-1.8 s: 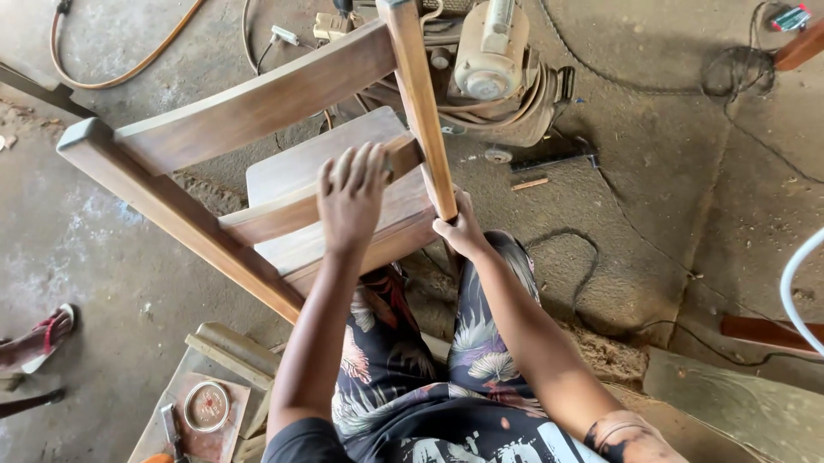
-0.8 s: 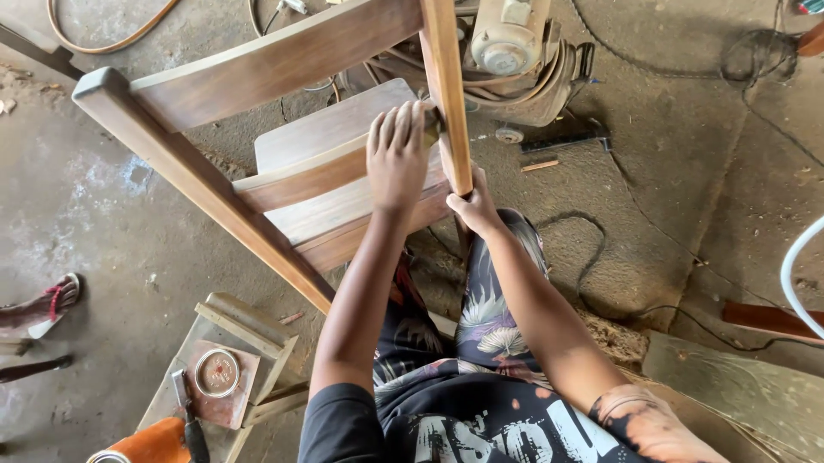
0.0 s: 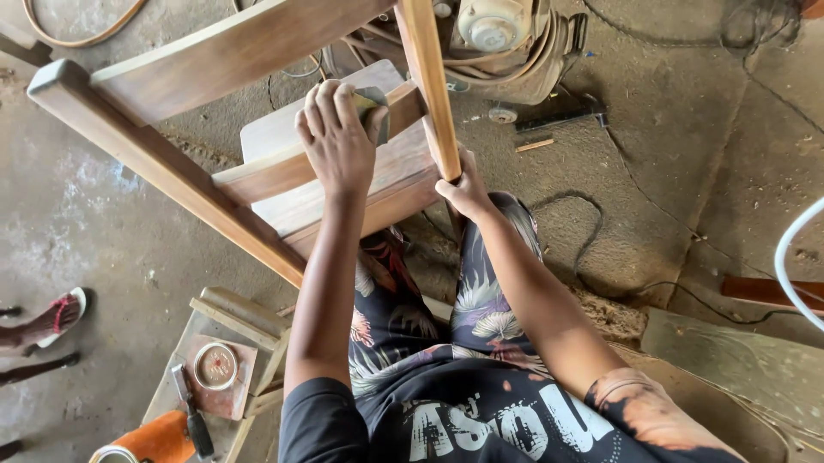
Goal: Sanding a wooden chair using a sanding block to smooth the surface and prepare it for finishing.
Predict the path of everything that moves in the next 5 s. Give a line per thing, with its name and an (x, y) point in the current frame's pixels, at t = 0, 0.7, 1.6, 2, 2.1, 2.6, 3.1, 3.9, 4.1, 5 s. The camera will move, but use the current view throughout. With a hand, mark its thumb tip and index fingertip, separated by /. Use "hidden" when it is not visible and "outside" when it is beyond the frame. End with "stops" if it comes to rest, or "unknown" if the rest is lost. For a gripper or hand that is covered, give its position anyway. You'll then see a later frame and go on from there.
gray and yellow sanding block: (364, 111) (402, 103) (408, 98) (347, 136) (331, 145) (258, 190) (340, 155) (265, 182) (254, 183) (247, 188)
left hand: (389, 109)/(348, 94) (419, 98)/(386, 92) (403, 92)/(399, 76) (332, 162)/(315, 128) (308, 171)/(293, 138) (276, 181)/(255, 155) (362, 163)/(341, 116) (347, 190)/(263, 183) (336, 190)/(251, 187) (323, 181)/(248, 187)

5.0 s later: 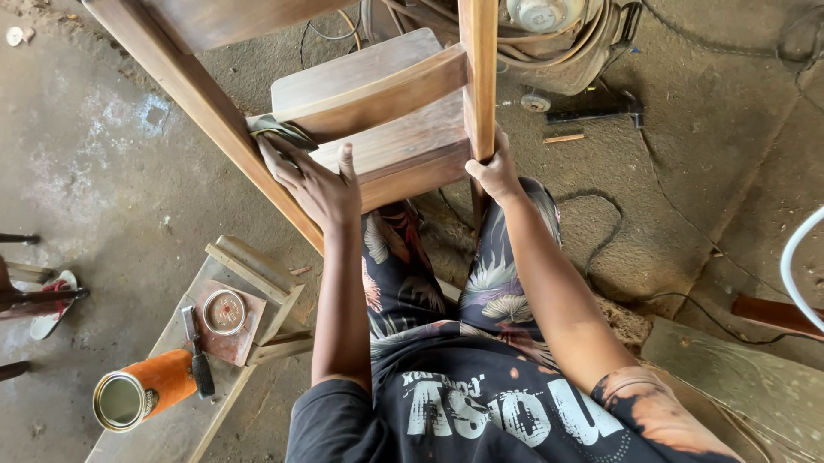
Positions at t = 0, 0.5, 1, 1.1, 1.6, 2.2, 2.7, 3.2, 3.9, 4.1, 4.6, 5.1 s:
gray and yellow sanding block: (282, 134) (279, 132) (282, 124) (282, 128) (277, 124) (400, 98) (447, 60) (412, 66) (336, 112) (422, 74) (427, 128) (493, 145)
left hand: (359, 136)/(282, 134) (344, 140)/(271, 132) (330, 130)/(270, 112) (322, 139)/(271, 114) (274, 130)/(277, 122) (420, 97)/(413, 68) (463, 71)/(451, 40) (403, 112)/(438, 60) (378, 128)/(341, 97) (427, 109)/(440, 66) (458, 129)/(469, 117) (478, 144)/(469, 145)
right hand: (469, 163)/(476, 120) (469, 161)/(477, 118) (471, 161)/(482, 125) (470, 161)/(482, 127) (468, 162)/(481, 129) (472, 164)/(485, 123) (466, 157)/(483, 123) (471, 164)/(484, 124) (466, 165)/(478, 120) (467, 162)/(480, 124) (465, 166)/(479, 129) (490, 146)/(489, 119)

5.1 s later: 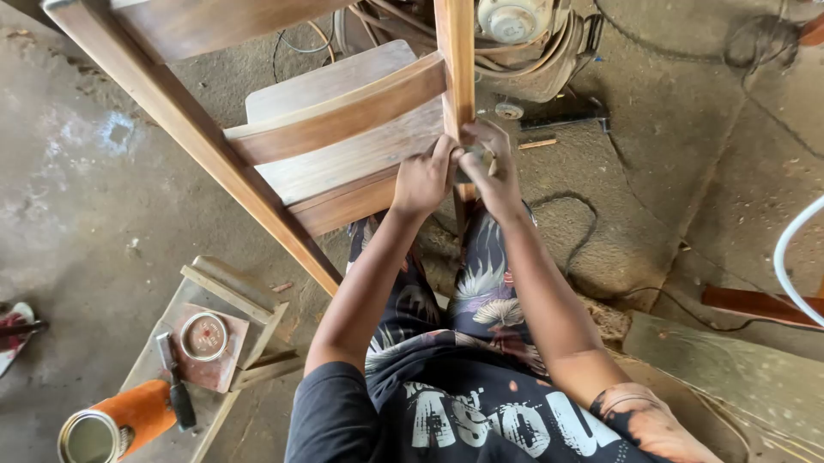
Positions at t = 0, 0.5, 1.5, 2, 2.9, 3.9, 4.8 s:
wooden chair: (341, 118) (336, 111) (336, 120) (328, 132) (321, 124) stops
gray and yellow sanding block: (476, 154) (488, 123) (466, 94) (509, 186) (448, 43) (447, 7) hidden
left hand: (461, 154)/(452, 155) (313, 61)/(289, 78) (309, 67)/(304, 87) (308, 105)/(300, 118) (297, 103)/(297, 120) (298, 106)/(301, 124) (303, 108)/(299, 124)
right hand: (473, 155)/(470, 129) (471, 126)/(481, 128) (447, 98)/(466, 97) (500, 170)/(514, 172) (439, 39)/(456, 20) (436, 2)/outside unknown

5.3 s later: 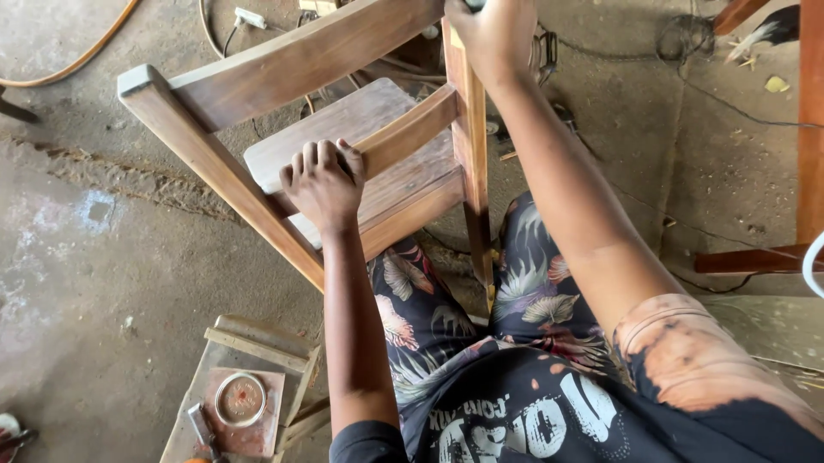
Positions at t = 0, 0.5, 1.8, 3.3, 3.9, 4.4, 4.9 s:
wooden chair: (364, 157) (355, 163) (363, 165) (375, 161) (381, 158) (372, 154) (370, 161)
gray and yellow sanding block: hidden hidden (304, 68) (417, 5) (518, 122) (478, 38) (488, 198)
left hand: (335, 145)/(335, 166) (334, 147)/(334, 162) (339, 156)/(334, 165) (337, 154)/(333, 164) (341, 156)/(336, 161) (337, 147)/(336, 160) (397, 117)/(382, 155)

